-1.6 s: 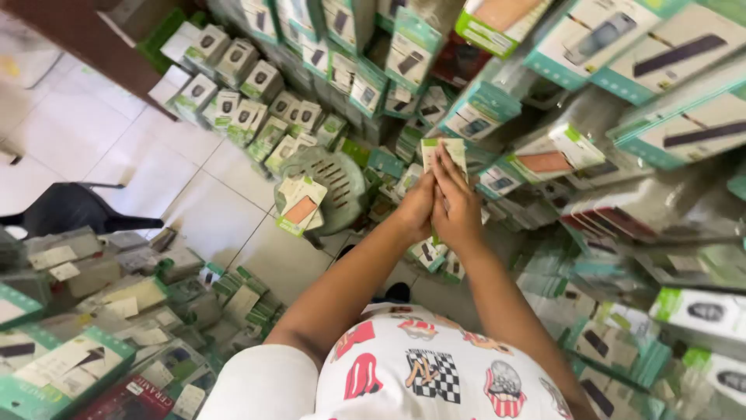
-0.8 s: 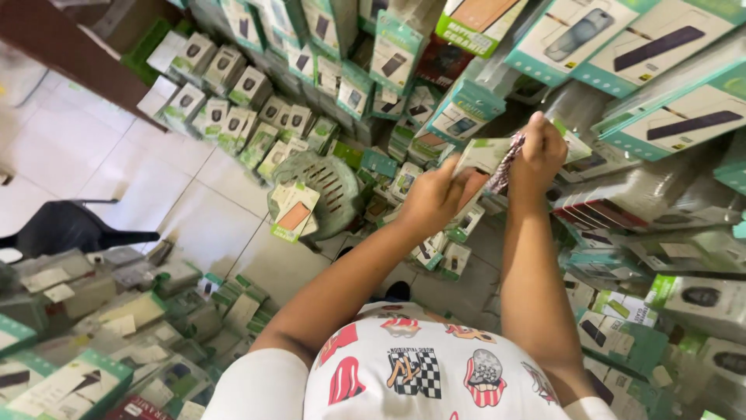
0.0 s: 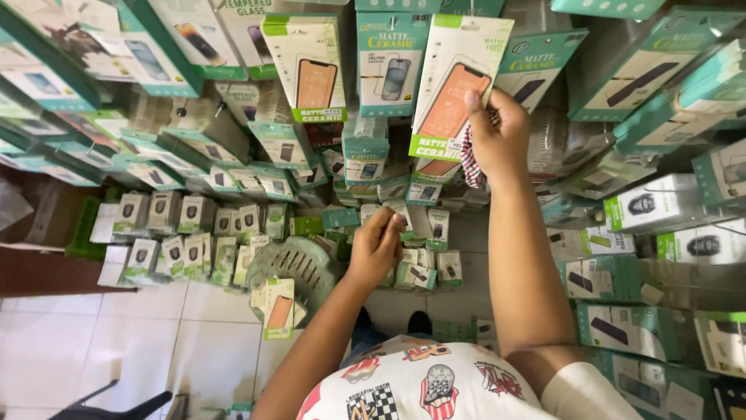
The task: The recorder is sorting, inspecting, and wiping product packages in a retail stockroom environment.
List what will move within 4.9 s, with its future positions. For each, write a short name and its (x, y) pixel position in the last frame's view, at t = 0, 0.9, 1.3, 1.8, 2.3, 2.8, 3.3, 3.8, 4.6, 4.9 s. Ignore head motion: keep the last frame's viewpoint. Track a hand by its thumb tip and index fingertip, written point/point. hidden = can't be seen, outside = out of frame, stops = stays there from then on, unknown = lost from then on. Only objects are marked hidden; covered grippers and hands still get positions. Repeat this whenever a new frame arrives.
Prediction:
white and lime screen protector pack: (457, 93) (461, 62) (455, 67) (448, 72) stops
white and lime screen protector pack: (279, 309) (279, 309) (279, 309) (279, 309) (279, 309) (266, 309) (258, 318) (262, 315) (357, 244) (370, 232)
red and white checkered cloth: (472, 152) (481, 143) (476, 152) (467, 172) (433, 346) (443, 384) (441, 367) (461, 373) (345, 235) (371, 234)
left hand: (396, 217)/(405, 233) (373, 235)/(377, 247) (383, 246)/(387, 260) (372, 259)/(379, 275) (293, 344)/(286, 348) (275, 329)/(244, 322) (274, 336)/(245, 335) (278, 332)/(252, 333) (364, 268)/(370, 245) (343, 216)/(382, 209)
right hand: (470, 85)/(466, 120) (463, 90)/(490, 127) (462, 97)/(481, 136) (453, 129)/(451, 153) (418, 323)/(420, 335) (425, 364)/(431, 374) (425, 345)/(432, 355) (445, 353)/(450, 360) (342, 226)/(325, 211) (378, 240)/(351, 221)

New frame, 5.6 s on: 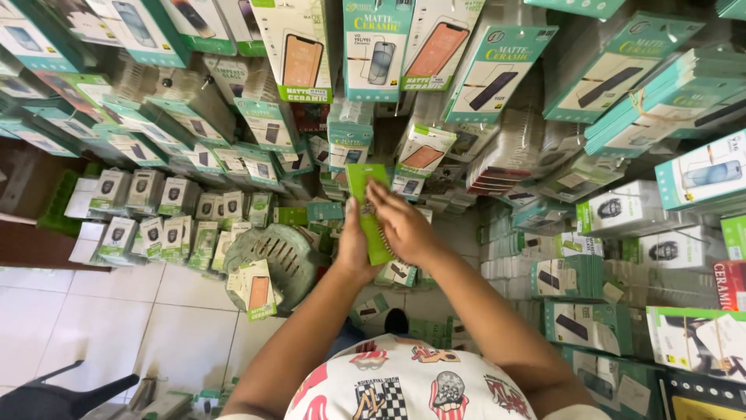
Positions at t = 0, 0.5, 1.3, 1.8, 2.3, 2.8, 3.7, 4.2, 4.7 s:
white and lime screen protector pack: (369, 212) (363, 211) (358, 202) (376, 216) (402, 213) (408, 221) (440, 72) (442, 56) (449, 51)
red and white checkered cloth: (375, 212) (387, 240) (364, 197) (390, 195) (418, 193) (445, 198) (451, 125) (472, 90) (415, 211)
left hand: (345, 188)/(390, 188) (353, 193)/(357, 180) (344, 193)/(374, 184) (360, 194)/(390, 199) (418, 226)/(420, 226) (400, 216)/(394, 228) (373, 233)/(381, 232) (368, 241)/(378, 246) (294, 252)/(291, 251)
right hand: (385, 215)/(365, 185) (383, 207)/(368, 187) (364, 228)/(348, 205) (395, 206)/(383, 188) (416, 181)/(401, 177) (453, 152)/(445, 186) (454, 67)/(454, 98) (453, 60)/(462, 102) (401, 185)/(410, 208)

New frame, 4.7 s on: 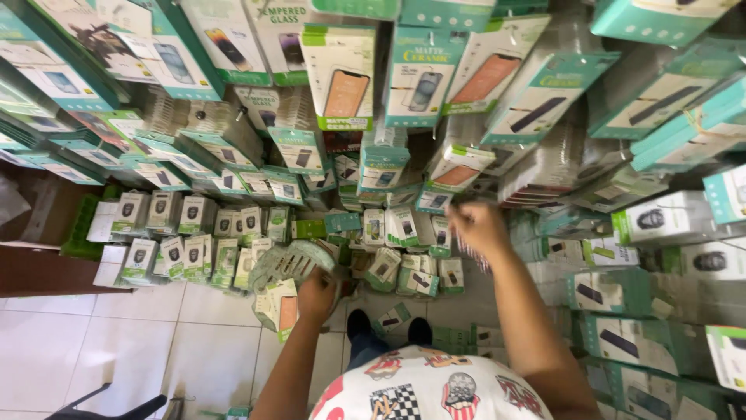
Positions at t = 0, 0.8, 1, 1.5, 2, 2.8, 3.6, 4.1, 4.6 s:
white and lime screen protector pack: (286, 310) (288, 305) (291, 308) (295, 312) (355, 258) (402, 242) (400, 251) (405, 272) (404, 255)
red and white checkered cloth: (463, 237) (467, 318) (468, 334) (470, 368) (389, 259) hidden (441, 249) (433, 261) (427, 270)
left hand: (334, 281)/(329, 279) (306, 323)/(286, 314) (303, 324)/(284, 320) (287, 325)/(284, 317) (343, 246)/(351, 226) (381, 236)/(399, 231) (381, 233)/(409, 226) (383, 255)/(411, 246) (404, 248)/(364, 223)
right hand: (447, 211)/(455, 233) (450, 345)/(462, 361) (450, 344)/(454, 361) (450, 343)/(457, 359) (388, 239)/(387, 229) (396, 261)/(380, 230) (453, 235)/(434, 234) (408, 253)/(391, 225) (416, 273)/(416, 264)

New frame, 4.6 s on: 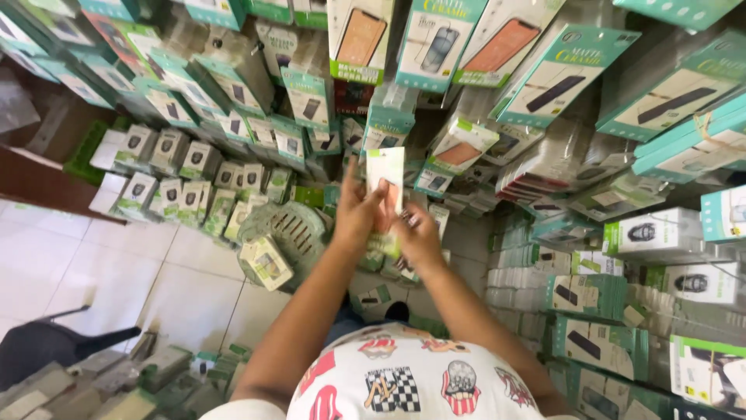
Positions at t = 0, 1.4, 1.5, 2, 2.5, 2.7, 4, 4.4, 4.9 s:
white and lime screen protector pack: (385, 198) (386, 186) (392, 183) (423, 178) (508, 82) (511, 71) (523, 34) stops
red and white checkered cloth: (404, 218) (385, 158) (393, 160) (471, 174) (538, 135) (539, 127) (510, 221) (513, 234) (585, 204)
left hand: (386, 189)/(353, 158) (393, 199)/(398, 188) (394, 206)/(399, 187) (412, 182)/(410, 176) (401, 199)/(407, 202) (386, 203)/(395, 207) (385, 252)/(393, 255) (496, 227)/(483, 225) (505, 226)/(506, 211)
right hand: (392, 218)/(395, 212) (386, 138)/(384, 144) (408, 130)/(396, 158) (463, 156)/(456, 159) (524, 91)/(529, 96) (527, 77)/(530, 83) (505, 199)/(501, 206) (497, 240)/(486, 227) (541, 220)/(561, 199)

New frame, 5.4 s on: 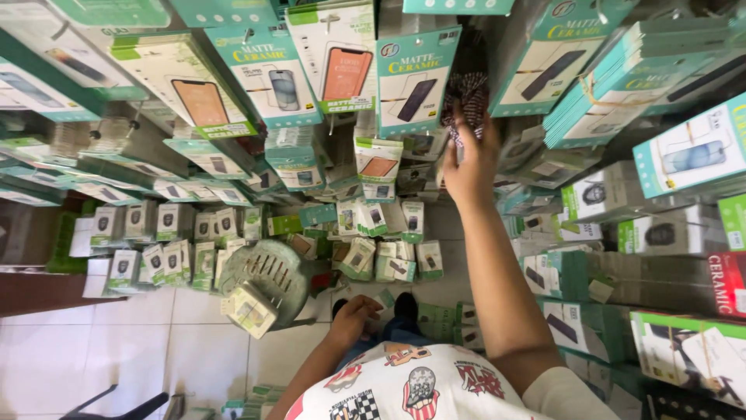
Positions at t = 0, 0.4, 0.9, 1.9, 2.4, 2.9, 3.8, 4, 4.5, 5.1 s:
red and white checkered cloth: (466, 105) (469, 127) stops
teal Matte Ceramic pack bundle: (551, 62) (551, 62) (551, 62) (544, 50) (541, 65) (550, 101) (335, 233) (275, 283) (272, 307) (266, 286)
left hand: (367, 310)/(377, 308) (384, 286)/(395, 285) (456, 250)/(466, 232) (548, 76)/(512, 23) (536, 82)/(518, 50) (543, 126)/(529, 88) (320, 257)/(297, 241) (265, 292)/(246, 291) (272, 326)/(253, 323) (291, 354)/(284, 340)
right hand: (454, 146)/(456, 112) (510, 173)/(509, 157) (544, 177)/(552, 160) (524, 109)/(517, 102) (543, 119)/(542, 119) (539, 162)/(561, 123) (328, 236)/(334, 209) (277, 287)/(272, 261) (274, 307)/(281, 290) (282, 297)/(292, 283)

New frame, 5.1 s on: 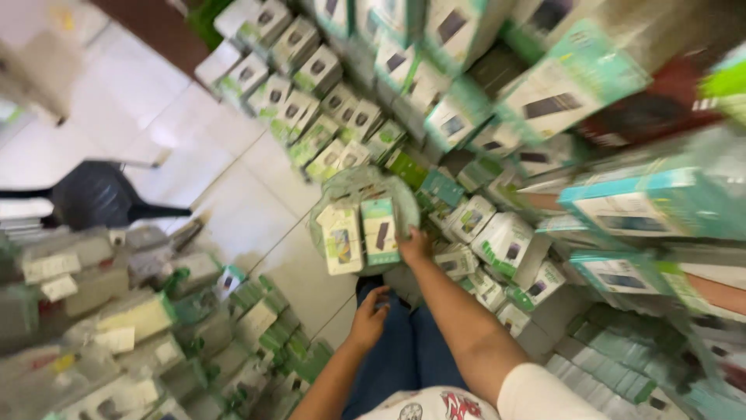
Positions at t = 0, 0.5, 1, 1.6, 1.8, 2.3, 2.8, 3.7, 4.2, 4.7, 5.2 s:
stack of white Tempered Glass packs: outside outside outside outside outside outside outside outside outside outside (417, 280)
left hand: (386, 309)/(387, 289) (509, 308)/(519, 300) outside outside outside outside outside outside outside outside (419, 277)/(381, 251)
right hand: (396, 233)/(410, 227) (551, 312)/(544, 305) outside outside outside outside outside outside outside outside (415, 265)/(420, 257)

